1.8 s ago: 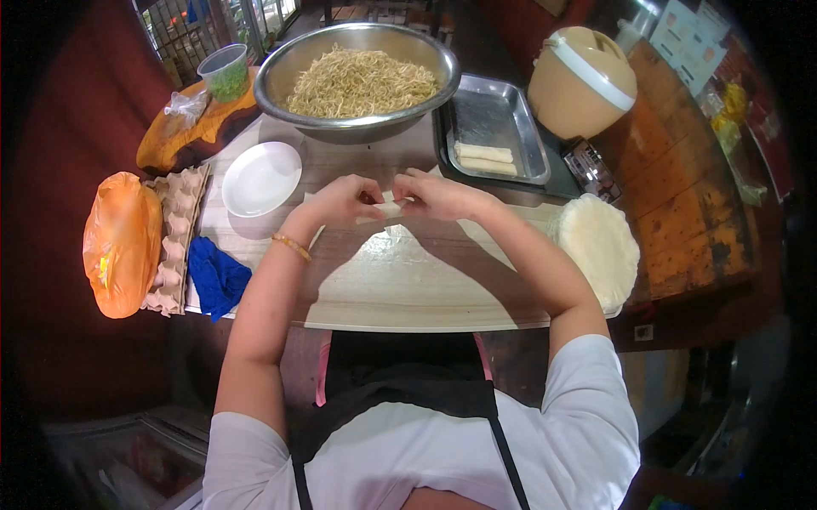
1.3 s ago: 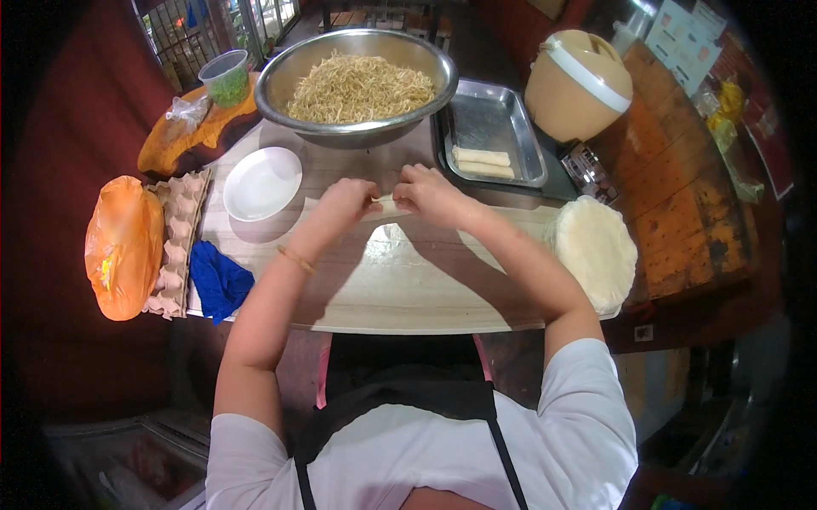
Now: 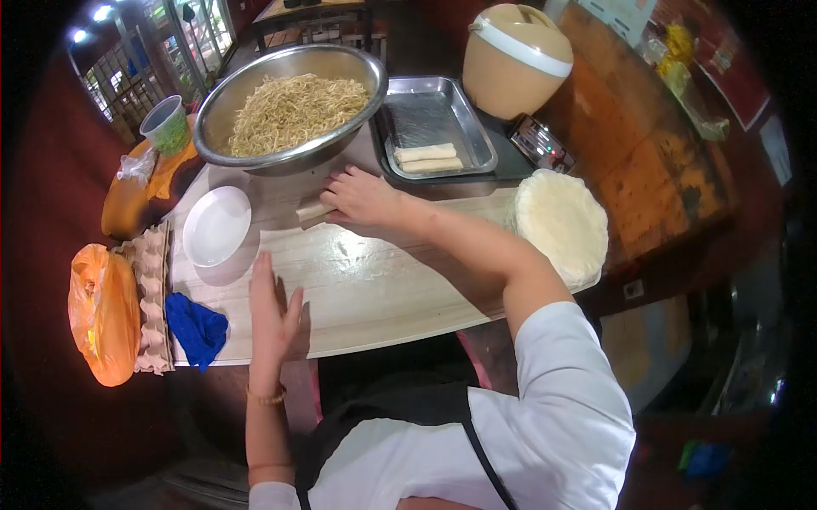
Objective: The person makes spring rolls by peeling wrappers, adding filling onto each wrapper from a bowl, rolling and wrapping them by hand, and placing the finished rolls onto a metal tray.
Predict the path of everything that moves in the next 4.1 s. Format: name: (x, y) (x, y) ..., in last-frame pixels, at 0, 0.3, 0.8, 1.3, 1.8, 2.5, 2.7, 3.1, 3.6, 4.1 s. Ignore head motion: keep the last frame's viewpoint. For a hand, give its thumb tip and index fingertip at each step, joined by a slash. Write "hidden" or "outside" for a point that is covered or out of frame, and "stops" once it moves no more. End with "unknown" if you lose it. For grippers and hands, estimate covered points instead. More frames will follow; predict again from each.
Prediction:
spring roll: (328, 207) (326, 205) (253, 227) (202, 215) (207, 218) (366, 237) (367, 281) (378, 305) (373, 279) (372, 275)
left hand: (299, 291)/(268, 250) (281, 300)/(258, 271) (277, 302)/(255, 278) (277, 303)/(257, 279) unknown
right hand: (331, 218)/(334, 198) (331, 217)/(338, 198) (254, 237)/(267, 215) (202, 220)/(207, 201) (207, 224)/(212, 204) (376, 241)/(376, 230) (376, 287)/(378, 269) (390, 322)/(385, 290) (378, 295)/(377, 251) (372, 299)/(373, 238)

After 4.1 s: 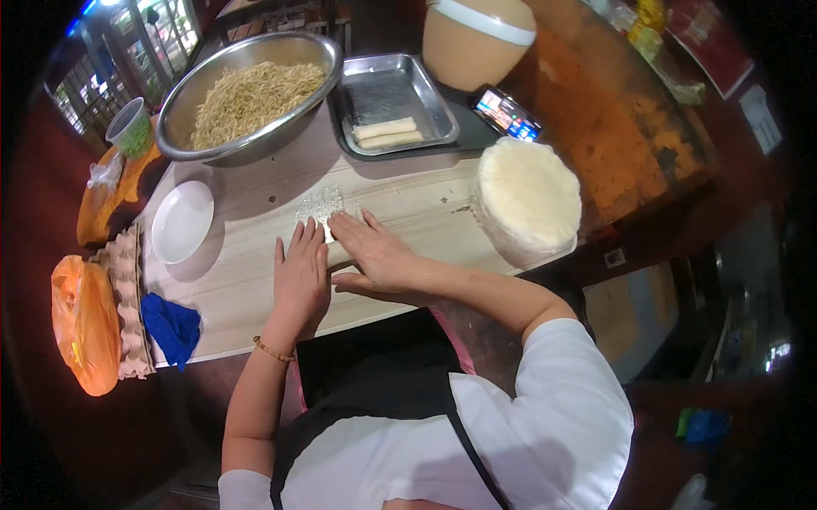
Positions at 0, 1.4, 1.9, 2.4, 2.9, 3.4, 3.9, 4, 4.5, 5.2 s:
right hand: (336, 280)/(333, 218) (511, 98)/(519, 86) (513, 115)/(520, 103) (521, 109)/(529, 95) (523, 118)/(530, 96) (522, 122)/(522, 98) (513, 129)/(519, 105) (513, 126)/(522, 103) (385, 240)/(370, 213) (346, 253)/(340, 243)

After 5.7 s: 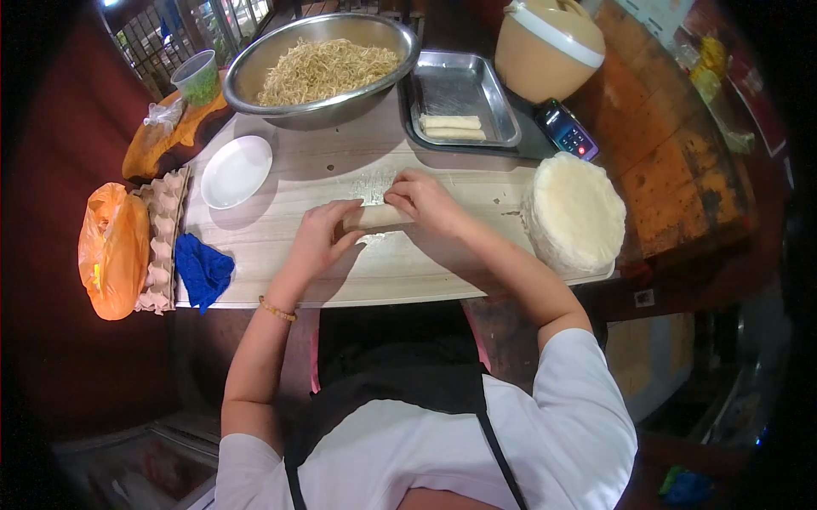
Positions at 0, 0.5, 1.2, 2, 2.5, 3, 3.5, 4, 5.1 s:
spring roll: (375, 217) (374, 196) (456, 105) (448, 110) stops
left hand: (359, 227)/(360, 205) (344, 195)/(336, 166) (352, 154)/(342, 136) (357, 158)/(350, 140) (356, 160)/(349, 141) (358, 161)/(353, 143) (365, 163)/(350, 156) (344, 146)/(348, 154) (340, 143)/(349, 160)
right hand: (389, 197)/(387, 193) (377, 218)/(369, 196) (465, 106)/(457, 101) (446, 108)/(434, 101) (492, 92)/(492, 80) (582, 150)/(588, 132) (594, 149)/(607, 133) (584, 140)/(595, 126) (575, 146)/(585, 120)

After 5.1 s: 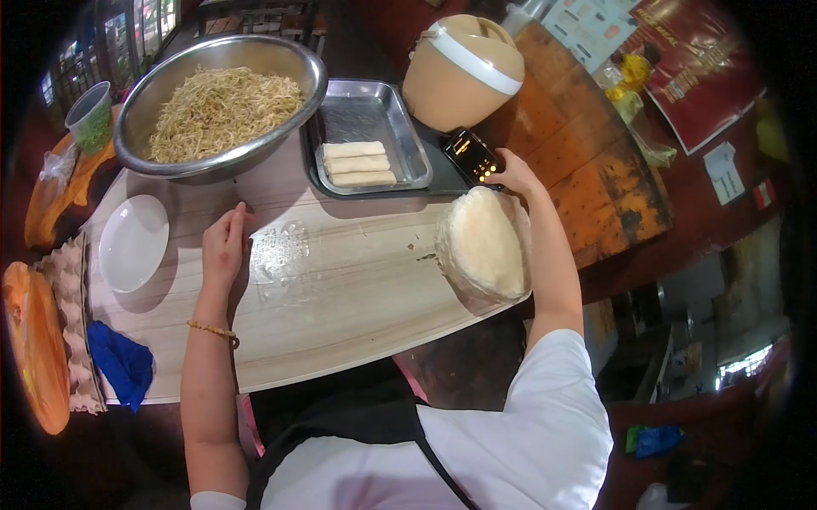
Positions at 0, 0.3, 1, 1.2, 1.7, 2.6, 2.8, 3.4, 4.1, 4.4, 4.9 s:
thin round spring roll wrapper: (488, 242) (488, 242) (488, 242) (488, 242) (488, 242) (488, 242) (488, 242) (488, 242) (488, 242) (506, 247) (513, 251)
left hand: (241, 202)/(251, 219) (238, 201)/(249, 219) (239, 199)/(251, 219) (238, 200)/(250, 219) (238, 200)/(251, 219) (239, 200)/(251, 219) (238, 200)/(250, 219) (240, 200)/(250, 218) (230, 208)/(225, 206) (318, 257)/(295, 212) (459, 357)/(465, 327)
right hand: (486, 176)/(496, 147) (482, 176)/(489, 144) (481, 159)/(493, 141) (480, 158)/(492, 142) (488, 137)/(494, 146) (496, 163)/(503, 149) (477, 158)/(490, 143) (471, 171)/(483, 142) (473, 269)/(484, 233) (476, 272)/(485, 246) (488, 259)/(488, 255)

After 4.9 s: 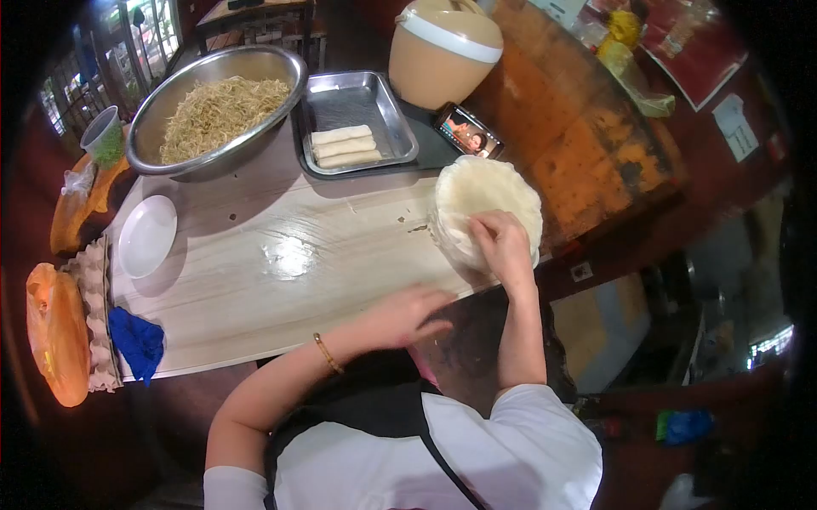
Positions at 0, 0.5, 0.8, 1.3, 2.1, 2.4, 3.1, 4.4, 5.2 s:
thin round spring roll wrapper: (489, 208) (492, 207) (443, 209) (307, 286) (263, 239) stops
thin round spring roll wrapper: hidden hidden hidden (487, 210) (487, 210) (489, 206) (491, 204) (492, 200) (346, 198)
left hand: (448, 325)/(454, 294) (415, 267)/(416, 244) (379, 232)/(360, 191) (271, 247)/(271, 240) (250, 185)/(247, 176) (318, 183)/(316, 176) (409, 228)/(410, 219) (449, 255)/(470, 225) (300, 241)/(311, 233)
right hand: (472, 222)/(473, 219) (476, 205)/(477, 201) (485, 188)/(481, 185) (361, 275)/(364, 269) (446, 217)/(456, 193) (477, 231)/(484, 216) (481, 240)/(486, 228) (526, 225)/(527, 218) (356, 103)/(360, 108)

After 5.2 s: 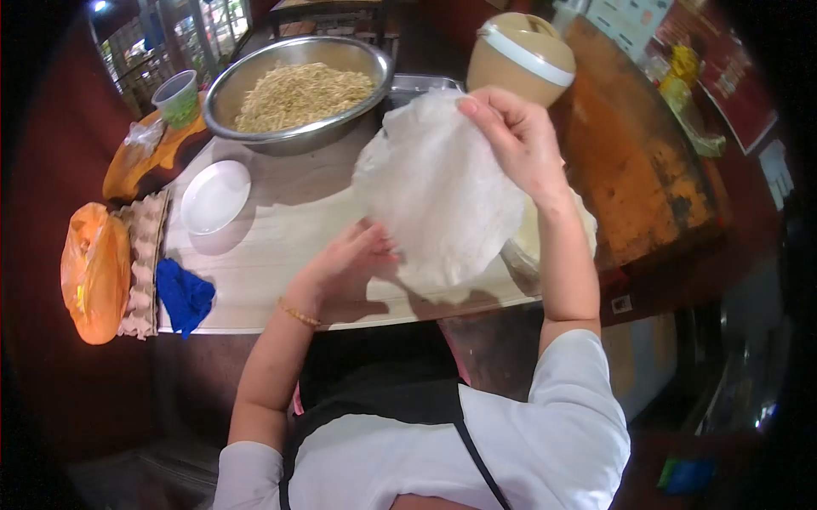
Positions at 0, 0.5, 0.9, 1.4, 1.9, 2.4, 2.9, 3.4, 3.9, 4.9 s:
thin round spring roll wrapper: (438, 189) (338, 261) (350, 244) stops
handful of bean sprout filling: hidden hidden hidden hidden (300, 113) (311, 112) (306, 74) (304, 85) (302, 81) (330, 222)
left hand: (379, 224)/(387, 220) (296, 247)/(291, 239) (291, 223)/(281, 211) (302, 190)/(298, 193) (295, 182)/(289, 193) (293, 180)/(289, 193) (293, 181)/(287, 194) (292, 181)/(287, 195) (287, 180)/(288, 191) (335, 226)/(327, 184)
right hand: (462, 106)/(462, 111) (381, 233)/(383, 223) (399, 209)/(405, 199) (297, 124)/(288, 98) (305, 114)/(291, 107) (313, 121)/(301, 108) (302, 91)/(296, 77) (302, 95)/(296, 82) (306, 94)/(296, 81) (342, 229)/(319, 213)

